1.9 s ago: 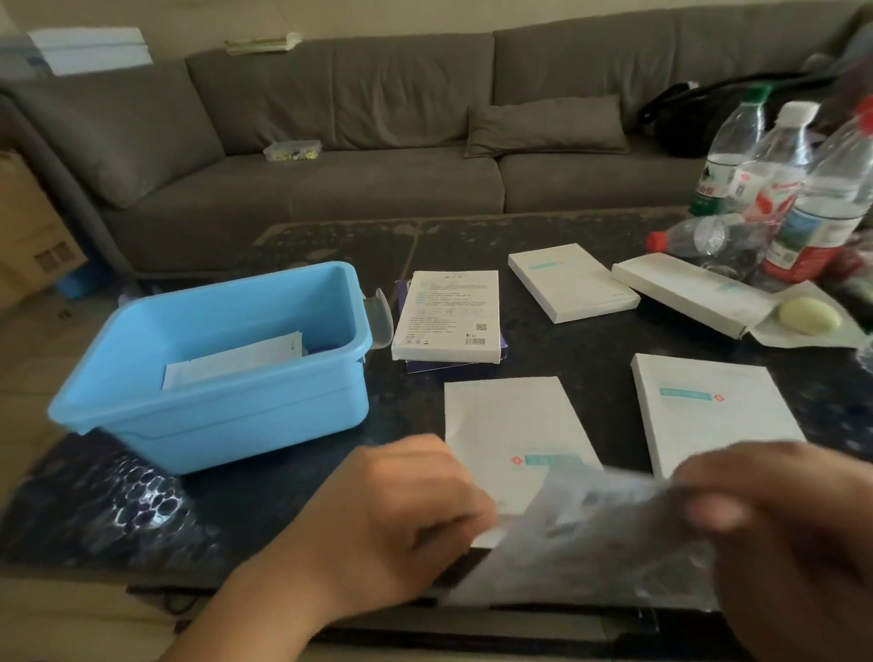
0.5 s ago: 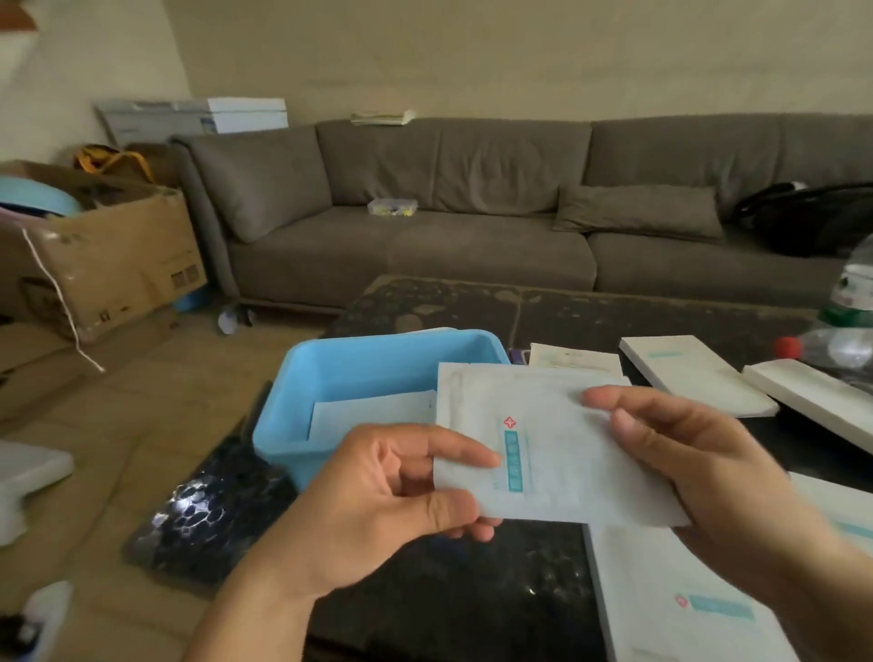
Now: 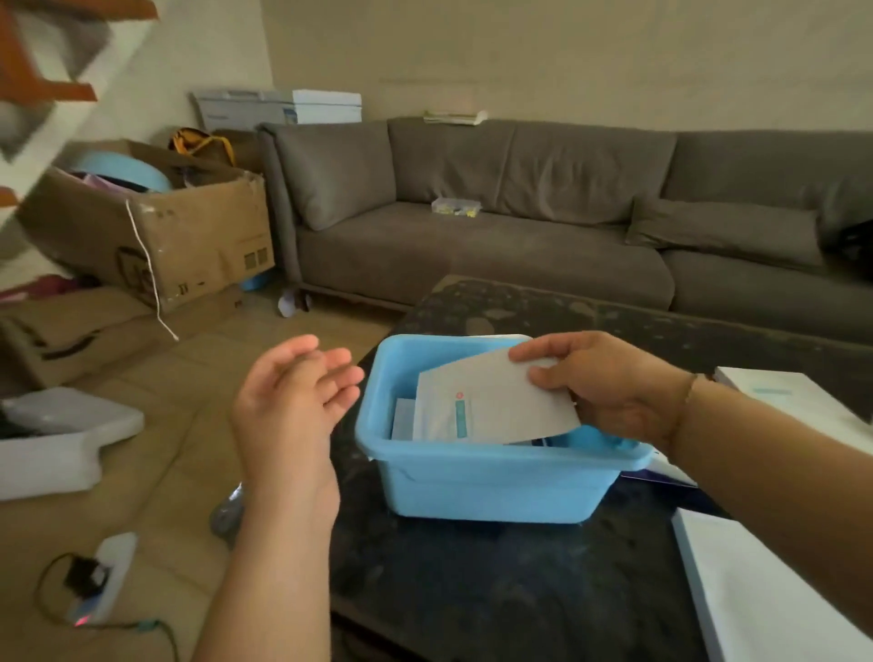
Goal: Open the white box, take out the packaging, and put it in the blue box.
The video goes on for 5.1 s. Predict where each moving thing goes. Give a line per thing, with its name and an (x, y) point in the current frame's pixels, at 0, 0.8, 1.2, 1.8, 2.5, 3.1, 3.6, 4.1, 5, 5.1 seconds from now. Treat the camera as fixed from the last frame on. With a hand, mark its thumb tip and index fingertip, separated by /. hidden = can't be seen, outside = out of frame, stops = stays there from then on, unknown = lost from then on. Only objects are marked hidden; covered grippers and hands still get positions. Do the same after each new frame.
white sachet with teal label: (494, 401) (457, 417) stops
white sachet with teal label: hidden hidden hidden hidden hidden outside hidden hidden (819, 505) (766, 473)
flat white carton with teal label: (777, 607) (777, 607) (777, 607) (777, 607) (860, 603) (865, 600) (832, 620) (798, 641) stops
left hand: (318, 360)/(318, 341) (319, 356)/(326, 340) (568, 452)/(582, 448) outside outside outside unknown
right hand: (527, 373)/(505, 366) (520, 408)/(509, 385) (597, 375)/(560, 346) outside outside outside unknown

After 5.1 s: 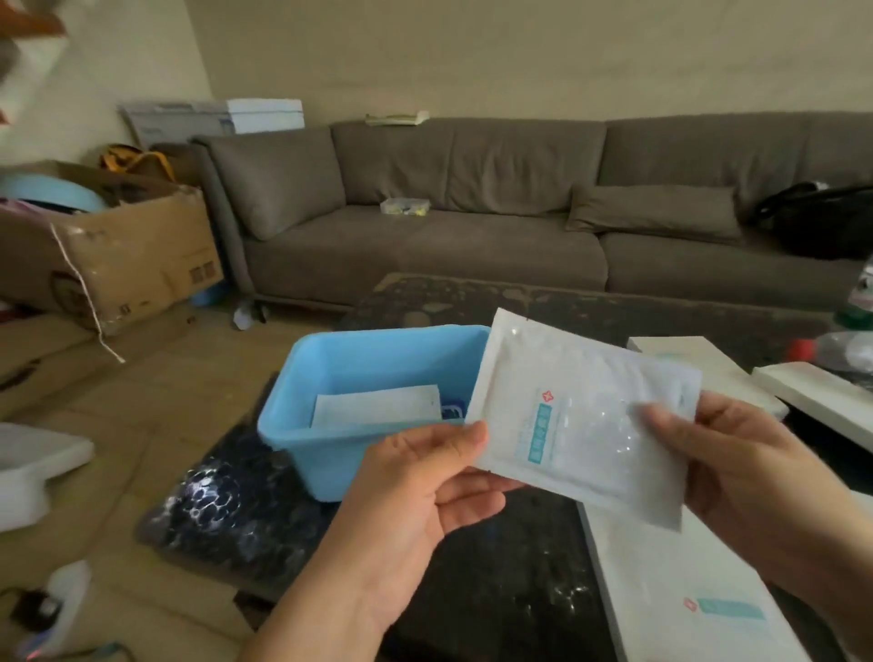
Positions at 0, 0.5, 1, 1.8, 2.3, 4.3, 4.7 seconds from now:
white sachet with teal label: (584, 416) (395, 390) (379, 410) (377, 411) (378, 415) (394, 411) (394, 411)
flat white carton with teal label: (682, 594) (682, 594) (682, 594) (682, 594) (682, 594) (673, 527) (692, 533)
left hand: (486, 426)/(507, 421) (189, 353)/(204, 345) (210, 348)/(224, 342) (231, 350)/(244, 344) (235, 349)/(248, 343) (695, 512)/(702, 531) (714, 530)/(730, 539)
right hand: (639, 416)/(605, 402) (421, 368)/(418, 367) (426, 392)/(439, 375) (375, 398)/(384, 401) (368, 395)/(382, 408) (735, 621)/(732, 572) (799, 643)/outside

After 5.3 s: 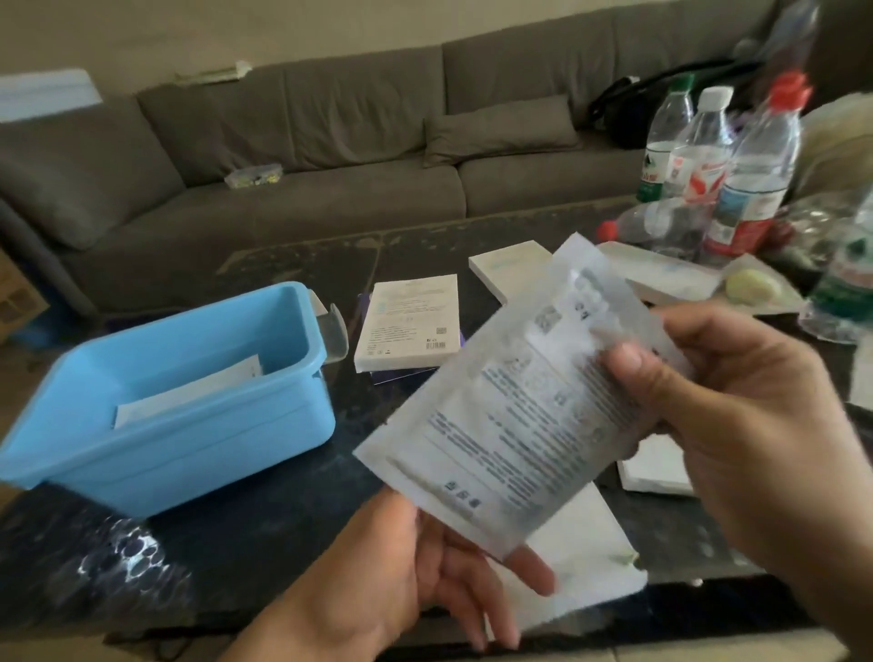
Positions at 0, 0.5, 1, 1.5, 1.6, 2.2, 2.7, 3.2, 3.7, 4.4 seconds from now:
white sachet with teal label: (525, 396) (434, 436) (298, 318) (160, 376) (166, 392) (191, 400) (193, 398) (181, 404) (146, 418) (174, 389)
left hand: (457, 421)/(536, 470) (347, 398)/(342, 359) (176, 389)/(234, 380) outside outside outside outside outside outside (48, 358)/(71, 345)
right hand: (653, 401)/(629, 376) (501, 410)/(497, 338) (337, 349)/(357, 232) (189, 368)/(173, 355) (188, 381)/(181, 373) (240, 373)/(213, 352) (220, 372)/(223, 359) (132, 419)/(158, 404) (101, 442)/(147, 418) (160, 294)/(148, 274)

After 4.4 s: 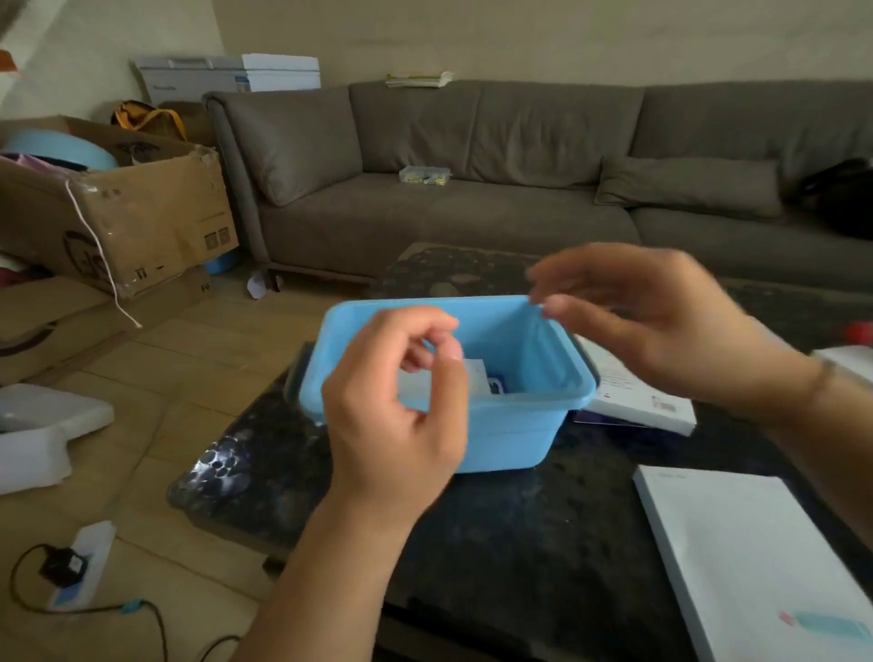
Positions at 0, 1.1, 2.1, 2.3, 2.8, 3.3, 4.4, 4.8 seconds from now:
flat white carton with teal label: (757, 580) outside outside outside outside outside outside (790, 365)
left hand: (445, 332)/(454, 324) (802, 456)/(787, 422) (783, 431)/(752, 422) (774, 441)/(753, 428) (777, 438)/(780, 421) (853, 448)/(790, 424) (707, 500)/(673, 379) (709, 478)/(687, 409)
right hand: (540, 299)/(521, 275) outside (835, 485)/(854, 450) (841, 479)/(816, 436) (857, 491)/outside (778, 499)/(785, 467) (756, 545)/(804, 419) (729, 409)/(733, 406)

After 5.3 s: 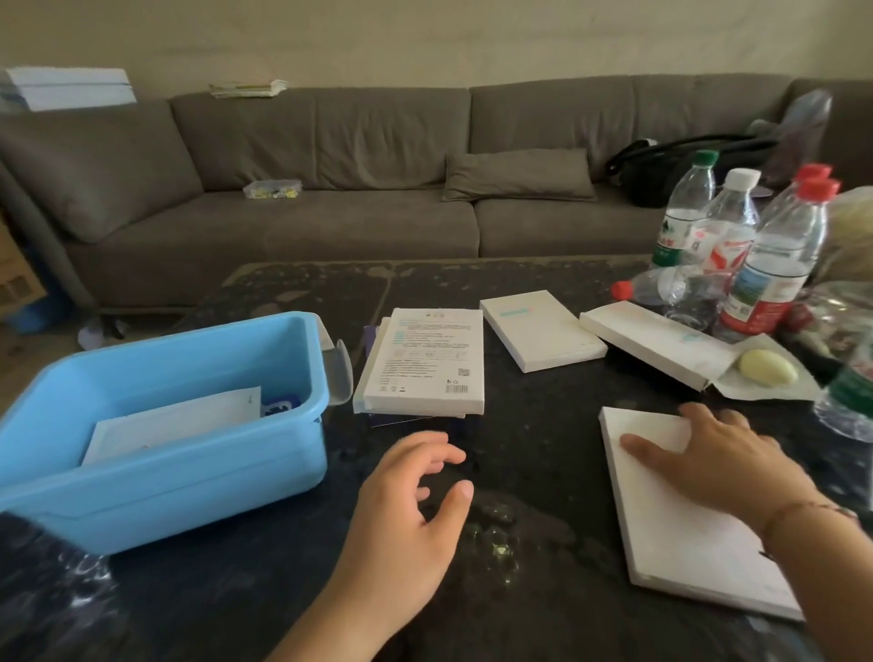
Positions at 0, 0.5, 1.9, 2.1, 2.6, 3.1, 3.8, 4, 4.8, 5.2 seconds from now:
flat white carton with teal label: (696, 505) (560, 542) (418, 479) (422, 482) (422, 488) (425, 489) (417, 487) (412, 483) (415, 489) (438, 519)
left hand: (468, 478)/(472, 447) (570, 590)/(543, 497) (384, 465)/(395, 439) (388, 466)/(389, 434) (387, 472)/(388, 440) (395, 473)/(392, 442) (401, 482)/(399, 455) (382, 471)/(379, 447) (361, 469)/(375, 439) (344, 488)/(383, 474)
right hand: (619, 430)/(678, 410) (547, 451)/(570, 447) (500, 404)/(498, 383) (466, 433)/(493, 377) (493, 413)/(498, 407) (481, 421)/(482, 412) (464, 434)/(472, 454) (463, 432)/(475, 395) (552, 376)/(529, 397) (507, 435)/(479, 457)

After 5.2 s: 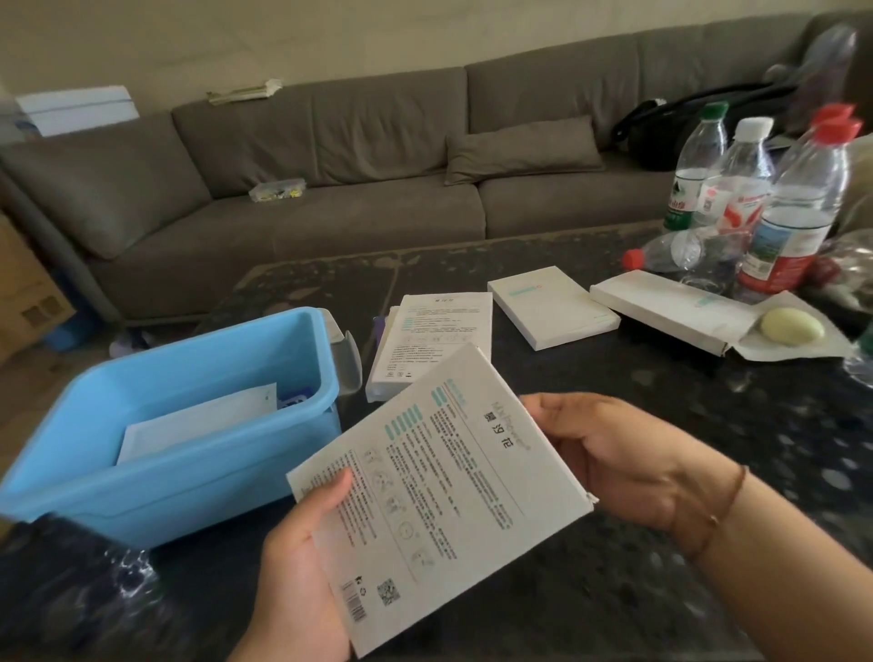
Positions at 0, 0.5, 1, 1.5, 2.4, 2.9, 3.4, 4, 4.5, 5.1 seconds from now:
white sachet with teal label: hidden hidden hidden hidden hidden hidden (312, 629) (143, 660) (102, 351) (184, 419)
flat white carton with teal label: (439, 494) (424, 484) (424, 481) (436, 469) (502, 472) (451, 526) (480, 494) (462, 483) stops
left hand: (356, 473)/(393, 457) (342, 462)/(375, 442) (340, 453)/(375, 437) (342, 457)/(379, 445) (490, 521)/(447, 477) (383, 574)/(392, 632) (232, 628)/(282, 595) outside/(66, 589) outside (17, 405)/outside
right hand: (516, 413)/(488, 436) (565, 402)/(583, 413) (542, 466)/(582, 440) (589, 396)/(572, 412) (584, 493)/(545, 467) (377, 656)/(394, 651) (417, 618)/(436, 611) (250, 630)/(195, 536) (131, 331)/(154, 332) (203, 414)/(219, 407)

